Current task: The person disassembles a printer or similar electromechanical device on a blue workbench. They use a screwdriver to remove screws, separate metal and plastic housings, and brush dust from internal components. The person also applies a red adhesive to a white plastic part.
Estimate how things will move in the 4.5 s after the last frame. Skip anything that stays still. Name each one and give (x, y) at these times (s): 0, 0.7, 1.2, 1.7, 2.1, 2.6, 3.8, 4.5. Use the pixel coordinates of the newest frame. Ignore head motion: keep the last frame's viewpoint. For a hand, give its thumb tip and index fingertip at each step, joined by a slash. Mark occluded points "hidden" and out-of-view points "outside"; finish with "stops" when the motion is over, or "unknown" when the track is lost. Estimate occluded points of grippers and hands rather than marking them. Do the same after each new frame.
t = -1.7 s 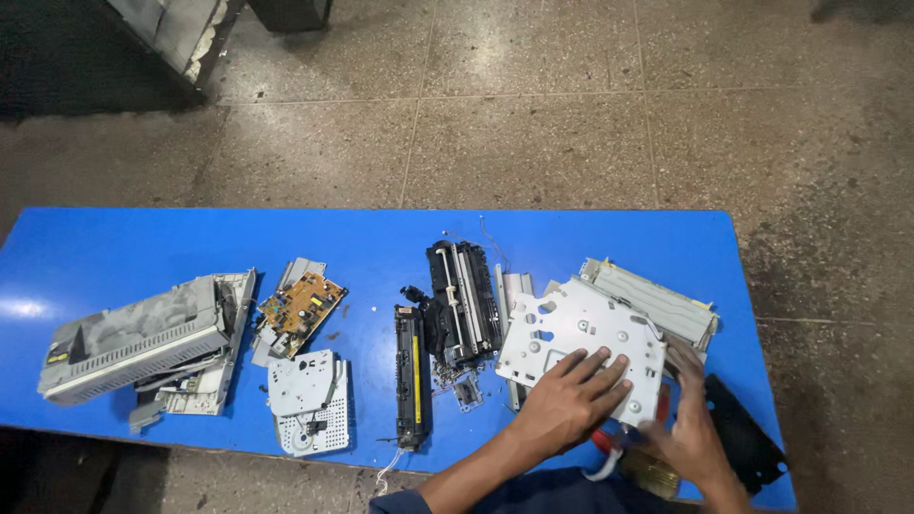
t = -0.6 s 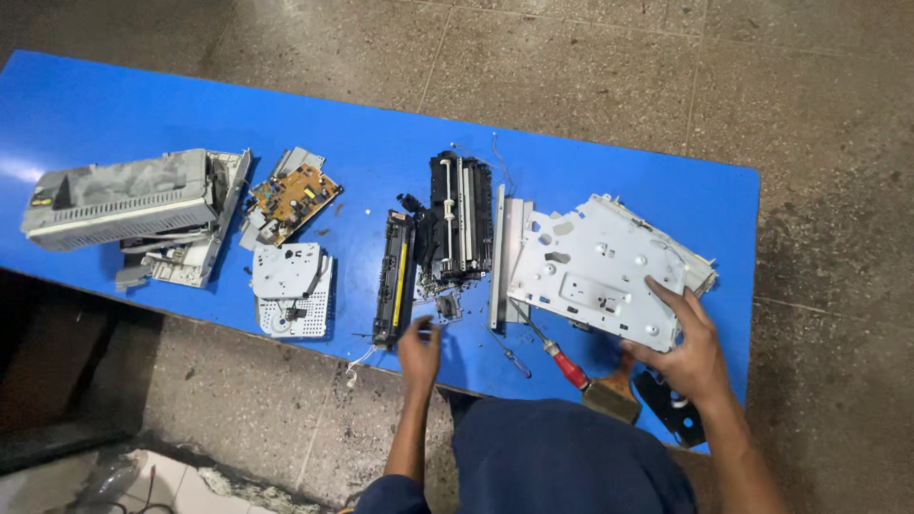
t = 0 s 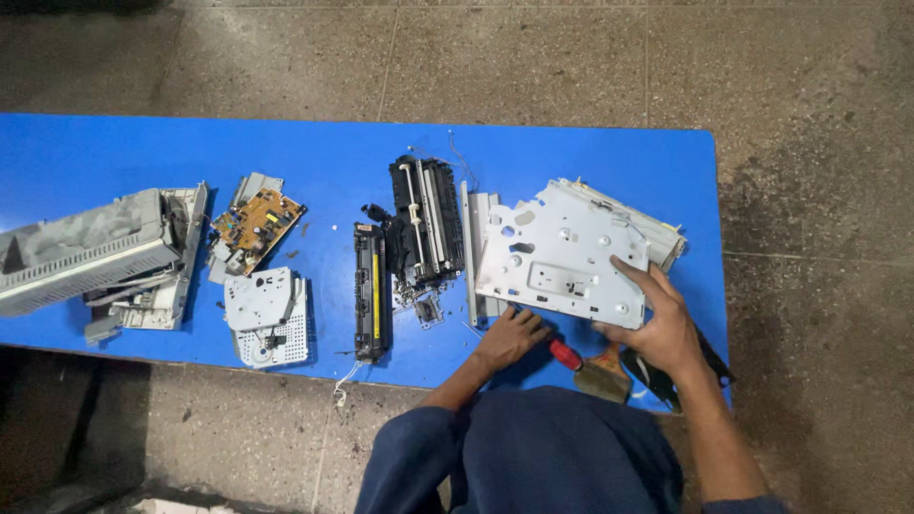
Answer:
red-handled screwdriver: (560, 351) (460, 331) (470, 329) (500, 324) (569, 242) (573, 245) (578, 223) (580, 220)
left hand: (537, 339)/(547, 328) (482, 338)/(480, 325) (489, 338)/(487, 327) (553, 345)/(544, 313) (564, 282)/(562, 249) (563, 275)/(565, 250) (567, 263)/(566, 234) (570, 260)/(569, 231)
right hand: (598, 331)/(615, 260) (591, 321)/(610, 251) (587, 326)/(604, 254) (601, 336)/(610, 262) (576, 342)/(589, 271) (578, 345)/(592, 275) (607, 295)/(613, 272) (605, 294)/(611, 286)

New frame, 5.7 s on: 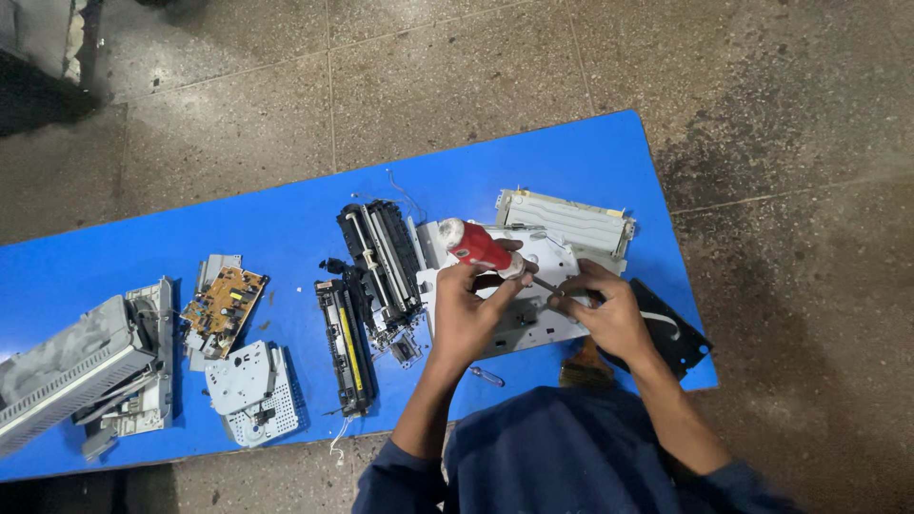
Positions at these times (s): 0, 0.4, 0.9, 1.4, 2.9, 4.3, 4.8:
red-handled screwdriver: (494, 256) (504, 255) (492, 251) (501, 249) (587, 221) (615, 233) (601, 239)
left hand: (524, 278)/(519, 264) (539, 276)/(527, 260) (532, 269)/(521, 249) (533, 271)/(526, 250) (577, 265)/(581, 220) (592, 289)/(590, 273) (584, 292)/(577, 277)
right hand: (555, 302)/(559, 294) (560, 300)/(567, 288) (552, 310)/(569, 250) (545, 313)/(563, 248) (588, 278)/(579, 265) (640, 289)/(689, 193) (588, 264)/(583, 221)

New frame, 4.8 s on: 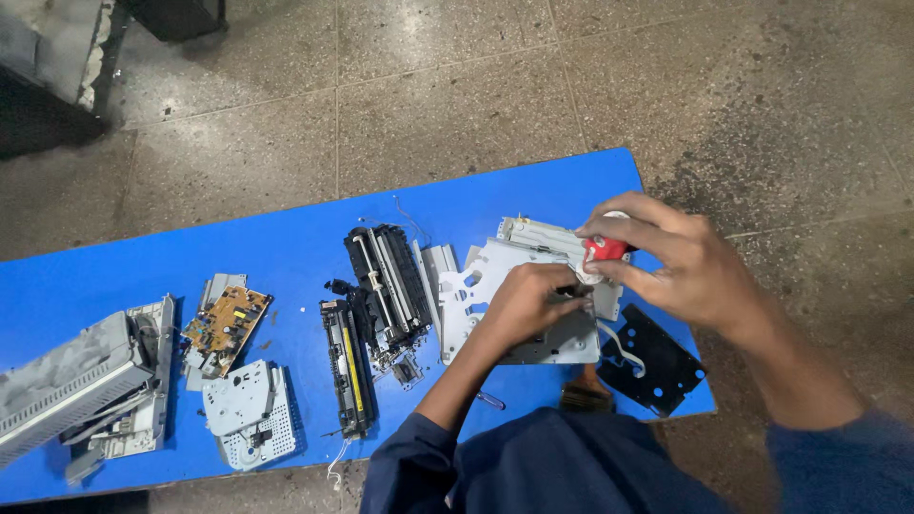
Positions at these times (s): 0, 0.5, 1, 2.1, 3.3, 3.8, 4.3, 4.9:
grey metal gear plate with holes: (520, 303) (517, 309) (510, 311) (518, 302) (517, 298) (512, 295) (493, 299) (508, 304)
red-handled screwdriver: (603, 253) (593, 263) (592, 282) (589, 267) hidden hidden hidden (577, 262)
left hand: (586, 306)/(579, 291) (575, 301)/(576, 293) (571, 299)/(564, 301) (577, 291)/(572, 290) (576, 282)/(572, 282) (571, 279)/(565, 274) (547, 276)/(543, 272) (561, 291)/(561, 285)
right hand: (593, 273)/(589, 232) (578, 286)/(583, 254) (594, 315)/(572, 280) (595, 292)/(584, 269) (579, 249)/(596, 230) (579, 254)/(600, 222) (572, 253)/(588, 230) (588, 288)/(556, 265)

